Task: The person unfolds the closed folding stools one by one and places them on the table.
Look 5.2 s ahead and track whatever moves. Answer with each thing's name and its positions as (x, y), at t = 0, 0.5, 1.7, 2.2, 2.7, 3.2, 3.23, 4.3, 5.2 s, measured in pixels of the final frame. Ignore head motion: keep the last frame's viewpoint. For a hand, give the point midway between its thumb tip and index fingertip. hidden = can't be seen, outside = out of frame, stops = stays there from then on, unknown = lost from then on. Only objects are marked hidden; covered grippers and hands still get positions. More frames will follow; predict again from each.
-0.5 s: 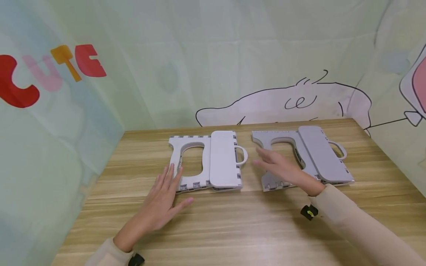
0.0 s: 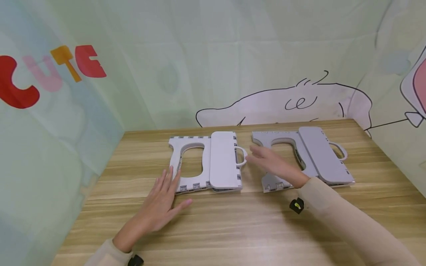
light gray plastic folding stool: (211, 163) (211, 163) (211, 161) (210, 160) (207, 158) (203, 153) (204, 153) (191, 146) (176, 142)
left hand: (178, 183) (176, 186) (175, 189) (174, 189) (172, 188) (170, 186) (169, 186) (162, 183) (155, 181)
right hand: (240, 149) (236, 151) (235, 152) (236, 147) (236, 141) (232, 134) (232, 133) (212, 119) (184, 106)

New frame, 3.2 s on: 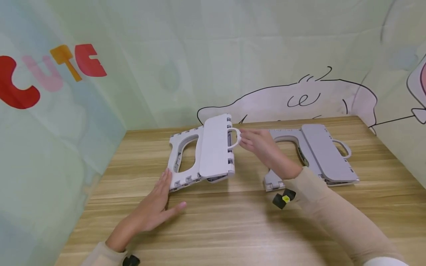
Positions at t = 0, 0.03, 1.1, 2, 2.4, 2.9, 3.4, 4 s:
light gray plastic folding stool: (204, 152) (204, 152) (192, 145) (177, 141) (171, 141) (165, 141) (160, 141) (155, 141)
left hand: (171, 185) (171, 185) (164, 183) (156, 180) (153, 179) (151, 178) (148, 178) (147, 178)
right hand: (233, 132) (233, 132) (212, 117) (184, 105) (173, 102) (160, 100) (151, 98) (141, 97)

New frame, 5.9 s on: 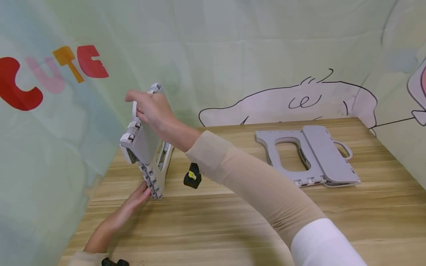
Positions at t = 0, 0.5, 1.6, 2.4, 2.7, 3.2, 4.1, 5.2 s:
left hand: (146, 179) (144, 180) (136, 170) stops
right hand: (130, 106) (122, 96) (113, 96) (124, 99) (139, 105) (155, 130) (150, 160) (144, 173)

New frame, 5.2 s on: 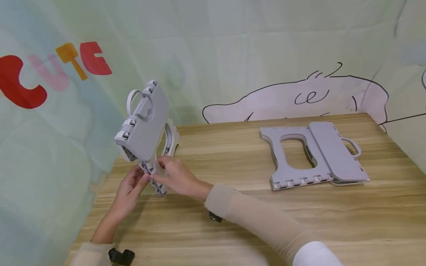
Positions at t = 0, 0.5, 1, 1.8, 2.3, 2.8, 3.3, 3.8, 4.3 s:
light gray plastic folding stool: (146, 137) (147, 137) (152, 137) (155, 138) (157, 138) (160, 138) (161, 138) (163, 138) (166, 138)
right hand: (147, 170) (148, 170) (154, 170) (159, 170) (163, 169) (165, 169) (168, 169) (172, 169) (175, 168)

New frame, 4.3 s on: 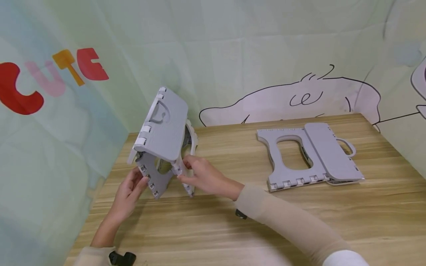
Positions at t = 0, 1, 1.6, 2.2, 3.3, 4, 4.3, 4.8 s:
left hand: (141, 172) (142, 171) (142, 171) (142, 171) (143, 171) (121, 158) (119, 144) (139, 125)
right hand: (172, 171) (178, 171) (181, 170) (184, 170) (186, 169) (194, 152) (197, 135) (179, 119)

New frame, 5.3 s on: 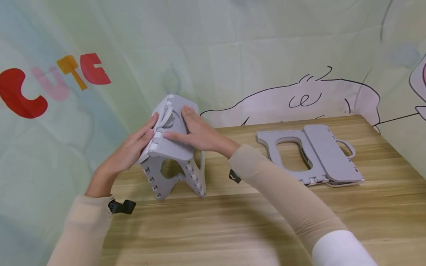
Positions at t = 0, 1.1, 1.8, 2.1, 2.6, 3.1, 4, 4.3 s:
left hand: (150, 123) (150, 124) (152, 126) (153, 127) (154, 128) (157, 130) stops

